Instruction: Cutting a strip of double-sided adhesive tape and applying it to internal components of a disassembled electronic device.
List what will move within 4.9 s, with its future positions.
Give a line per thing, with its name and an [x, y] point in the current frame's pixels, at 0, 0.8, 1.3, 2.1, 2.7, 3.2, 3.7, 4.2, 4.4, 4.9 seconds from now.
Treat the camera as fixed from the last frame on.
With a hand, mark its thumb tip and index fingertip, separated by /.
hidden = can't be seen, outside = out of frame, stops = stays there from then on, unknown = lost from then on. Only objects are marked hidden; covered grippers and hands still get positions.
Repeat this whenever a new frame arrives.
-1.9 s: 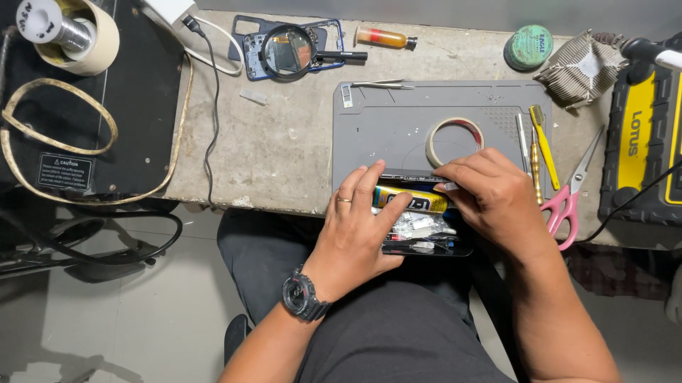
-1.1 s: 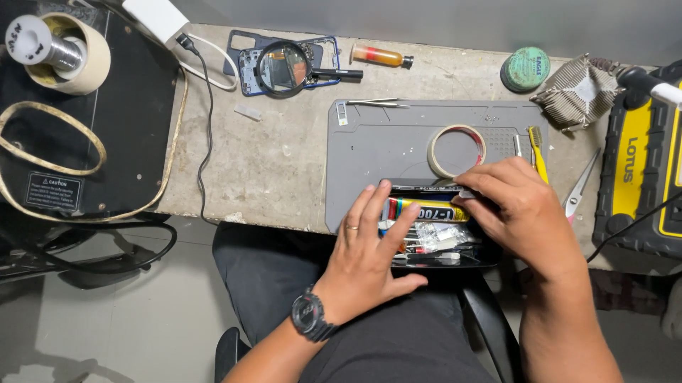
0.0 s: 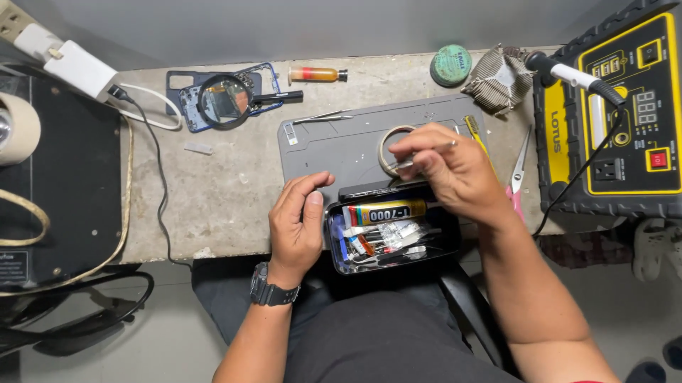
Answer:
straight metal tweezers: [426, 155] [392, 131] [392, 135] [385, 140] [384, 143] [385, 141] [389, 138] [448, 165] [450, 177] [437, 188]
left hand: [313, 193]/[328, 175] [305, 184]/[312, 175] [298, 186]/[304, 177] [301, 185]/[306, 177] [302, 185]/[308, 177] [303, 186]/[309, 177] [303, 186]/[309, 177] [305, 185]/[306, 173] [314, 186]/[316, 175] [355, 192]/[360, 180]
right hand: [419, 156]/[394, 149] [383, 149]/[378, 135] [383, 150]/[378, 140] [377, 154]/[372, 144] [376, 156]/[371, 147] [376, 156]/[370, 147] [380, 153]/[375, 143] [425, 178]/[425, 167] [427, 187]/[430, 178] [409, 192]/[416, 185]

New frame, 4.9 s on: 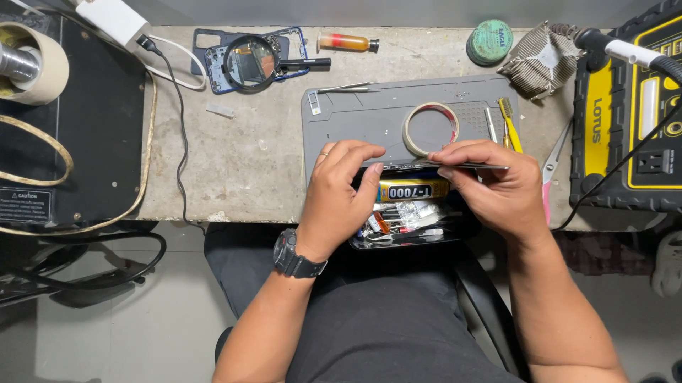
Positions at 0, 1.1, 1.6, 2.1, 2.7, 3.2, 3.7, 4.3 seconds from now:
straight metal tweezers: [465, 166] [434, 135] [426, 139] stops
left hand: [378, 163]/[384, 152] [357, 143]/[366, 142] [351, 149]/[363, 149] [360, 154]/[371, 156] stops
right hand: [434, 168]/[443, 161] [423, 149]/[413, 140] [415, 150]/[406, 144] stops

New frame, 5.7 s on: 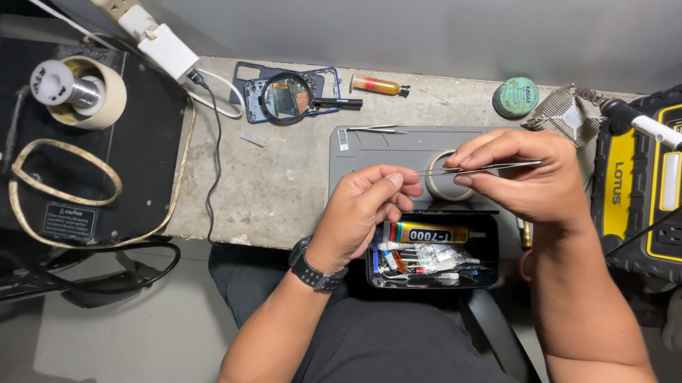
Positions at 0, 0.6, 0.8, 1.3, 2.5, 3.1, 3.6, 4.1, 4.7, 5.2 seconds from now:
straight metal tweezers: [488, 168] [485, 187] [487, 190] [489, 194] [530, 201] [494, 188] hidden hidden hidden hidden
curved-tip metal tweezers: [375, 129] [375, 129] [375, 129] [375, 129] [375, 129] [375, 129] [372, 129] [374, 116] [452, 185] [456, 192]
left hand: [399, 178]/[417, 180] [401, 193]/[420, 195] [401, 196]/[421, 199] [412, 201]/[423, 198] [418, 207]/[427, 205] [414, 210]/[420, 204] [365, 203]/[372, 196] [360, 201]/[367, 192] [396, 206]/[401, 198] [402, 204]/[407, 194]
right hand: [457, 182]/[466, 169] [455, 199]/[466, 186] [457, 200]/[467, 189] [459, 203]/[466, 193] [527, 209]/[522, 207] [502, 197]/[498, 193] [394, 137]/[388, 132] [399, 124]/[389, 113] [436, 193]/[442, 176] [437, 196]/[449, 185]

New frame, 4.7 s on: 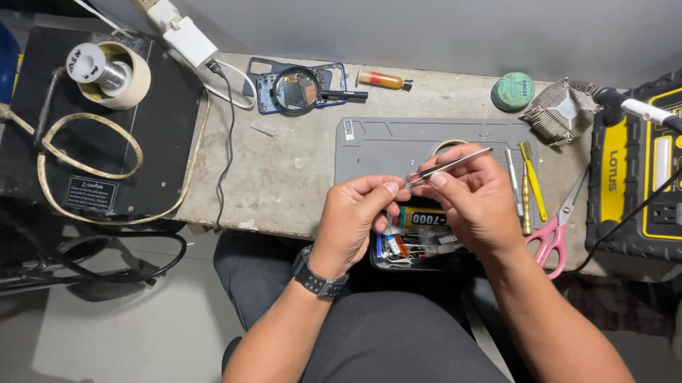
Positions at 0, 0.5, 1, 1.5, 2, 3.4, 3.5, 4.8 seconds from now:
curved-tip metal tweezers: [450, 166] [454, 173] [455, 172] [455, 171] [456, 172] [447, 201] stops
left hand: [396, 187]/[402, 180] [402, 184]/[408, 176] [404, 183]/[409, 175] [405, 182]/[410, 174] [405, 183]/[410, 175] [412, 201]/[423, 186] [413, 200]/[425, 183] [413, 194]/[424, 185]
right hand: [435, 173]/[441, 158] [436, 175]/[447, 166] [433, 176]/[446, 167] [434, 174]/[447, 165] [434, 173]/[448, 166] [453, 216]/[453, 222] stops

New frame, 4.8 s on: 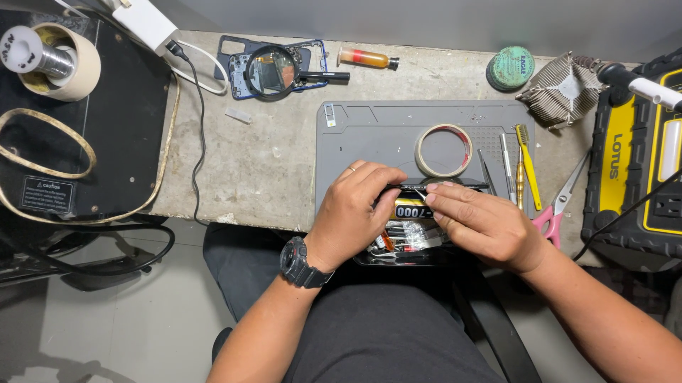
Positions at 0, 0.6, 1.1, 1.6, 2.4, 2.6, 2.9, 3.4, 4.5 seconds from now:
curved-tip metal tweezers: [425, 197] [425, 196] [425, 196] [424, 196] [425, 197] [425, 197] [438, 202] [455, 202] [480, 188]
right hand: [434, 214]/[434, 222] [434, 214]/[433, 221] [434, 214]/[434, 221] [435, 215]/[433, 220] [435, 214]/[434, 219] [435, 213]/[435, 220] [440, 209]/[443, 211] [444, 203]/[462, 204] [468, 188]/[465, 175]

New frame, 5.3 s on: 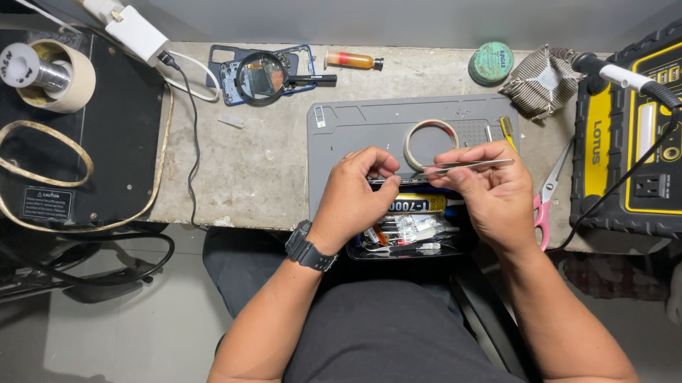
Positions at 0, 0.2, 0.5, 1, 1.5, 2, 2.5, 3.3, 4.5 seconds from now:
curved-tip metal tweezers: [469, 165] [451, 176] [440, 178] [436, 179] stops
right hand: [454, 170]/[463, 160] [432, 183]/[451, 171] [419, 183]/[434, 174] stops

